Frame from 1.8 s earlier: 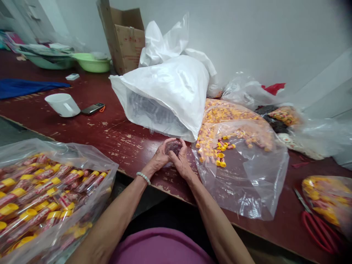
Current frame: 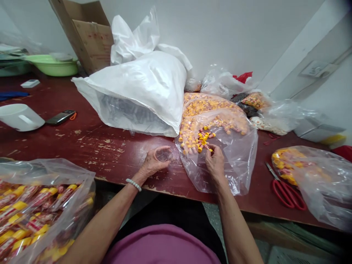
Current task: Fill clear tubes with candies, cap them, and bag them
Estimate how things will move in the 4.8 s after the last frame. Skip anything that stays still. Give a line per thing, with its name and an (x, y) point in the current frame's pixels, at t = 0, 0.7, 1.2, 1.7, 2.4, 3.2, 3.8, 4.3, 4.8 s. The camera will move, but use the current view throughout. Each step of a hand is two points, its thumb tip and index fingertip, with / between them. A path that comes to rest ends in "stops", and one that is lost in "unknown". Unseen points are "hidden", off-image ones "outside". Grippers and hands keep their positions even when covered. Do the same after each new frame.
yellow cap with candy: (211, 150) (171, 152) (172, 151) (172, 150) (171, 150) (172, 150) (173, 153) (172, 150) (172, 150)
yellow cap with candy: hidden hidden hidden (207, 140) (169, 154) (172, 155) (172, 158) (172, 154) (173, 155)
right hand: (208, 150)/(206, 145) (181, 161)/(170, 155) (206, 145)/(202, 142) (204, 141)/(202, 140) (181, 161)/(169, 155) (181, 146)/(177, 145) (186, 155)/(173, 149) (202, 146)/(198, 141) (169, 154)/(169, 149)

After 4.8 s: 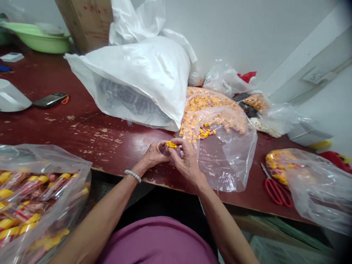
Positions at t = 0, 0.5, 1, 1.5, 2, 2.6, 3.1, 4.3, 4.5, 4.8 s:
bunch of clear plastic tubes: (166, 148) (167, 149) (167, 148) (166, 149) (164, 147) (167, 148) (156, 162) hidden hidden hidden
yellow cap with candy: hidden hidden hidden (173, 136) (163, 144) hidden hidden hidden hidden hidden
left hand: (171, 156)/(173, 147) (173, 157)/(173, 145) (174, 157)/(173, 145) (172, 157)/(172, 149) (170, 153)/(169, 151) (171, 156)/(170, 151) (165, 175)/(158, 169) unknown
right hand: (172, 149)/(172, 143) (187, 146)/(185, 141) (197, 143)/(194, 136) (170, 138)/(171, 134) (163, 148)/(164, 144) (164, 154)/(166, 143) (153, 174)/(150, 155) (145, 176)/(143, 164) (148, 174)/(145, 165) (157, 164)/(154, 159)

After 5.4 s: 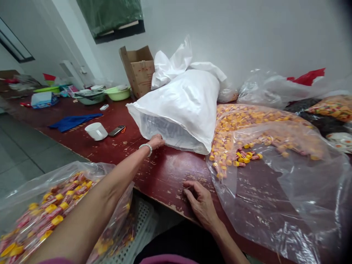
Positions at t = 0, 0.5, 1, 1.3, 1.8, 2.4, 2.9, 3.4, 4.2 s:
bunch of clear plastic tubes: hidden hidden hidden hidden hidden hidden (180, 150) (194, 171) (182, 172)
left hand: (162, 144)/(163, 144) (176, 144)/(181, 143) (164, 129)/(162, 128) (165, 133)/(169, 131) (169, 133)/(170, 131) (177, 135)/(173, 134) (183, 155)/(180, 150) (199, 179)/(197, 169) (193, 179)/(187, 171)
right hand: (187, 189)/(183, 185) (188, 189)/(184, 185) (188, 189)/(184, 184) (189, 189)/(185, 184) (189, 188)/(185, 184) (190, 188)/(186, 183) (191, 185)/(192, 173) (198, 179)/(199, 165) (224, 185)/(219, 172)

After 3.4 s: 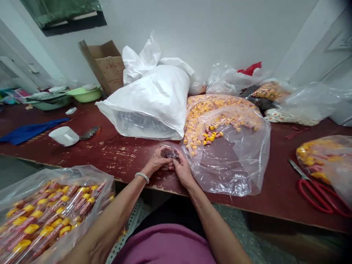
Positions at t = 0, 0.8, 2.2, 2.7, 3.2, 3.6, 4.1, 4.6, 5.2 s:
bunch of clear plastic tubes: (169, 154) (158, 156) (162, 158) stops
yellow cap with candy: hidden hidden hidden hidden hidden hidden (176, 151) (164, 155) (167, 157)
left hand: (174, 159)/(172, 152) (168, 160)/(163, 155) (170, 163)/(165, 158) stops
right hand: (172, 159)/(173, 149) (189, 157)/(186, 148) (175, 162)/(169, 156) (209, 144)/(205, 138) (207, 142)/(205, 140) (208, 153)/(208, 149) (171, 152)/(172, 150) (167, 162)/(163, 158) (204, 148)/(205, 145)

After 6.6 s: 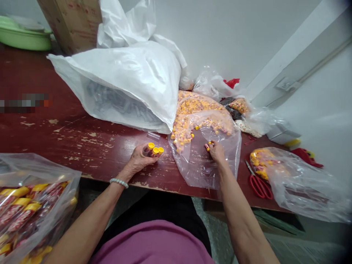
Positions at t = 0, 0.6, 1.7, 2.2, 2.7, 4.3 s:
bunch of clear plastic tubes: (152, 152) (151, 152) (148, 153) (120, 181) hidden hidden
yellow cap with candy: (208, 147) (178, 132) hidden hidden hidden hidden
left hand: (160, 158)/(155, 152) (159, 158)/(155, 153) (156, 164)/(155, 157) (135, 193)/(133, 181) outside unknown
right hand: (208, 143)/(208, 142) (176, 134)/(178, 128) (147, 174)/(154, 143) (119, 208)/(120, 170) (142, 181)/(141, 168) (157, 139)/(154, 134)

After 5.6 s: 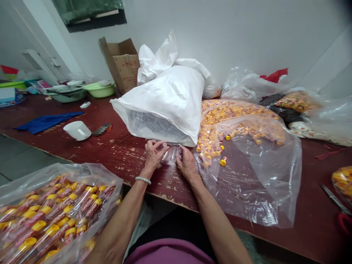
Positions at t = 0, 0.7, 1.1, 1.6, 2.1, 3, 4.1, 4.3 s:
bunch of clear plastic tubes: (169, 154) (164, 157) (166, 155) (167, 158) (166, 160) (171, 162) (175, 166) (175, 166)
yellow cap with candy: (223, 161) (223, 161) (223, 161) (223, 161) (223, 161) (234, 160) (184, 161) (183, 162)
left hand: (167, 148)/(165, 143) (156, 153)/(154, 149) (165, 161)/(164, 155) (170, 166)/(171, 151) (173, 165)/(169, 154) (178, 168)/(174, 157) (182, 175)/(182, 165) (182, 176)/(181, 164)
right hand: (178, 155)/(180, 146) (178, 158)/(171, 151) (173, 156)/(168, 152) (168, 159)/(170, 153) (168, 165)/(171, 152) (226, 160)/(221, 155) (188, 163)/(185, 156) (191, 172)/(180, 163)

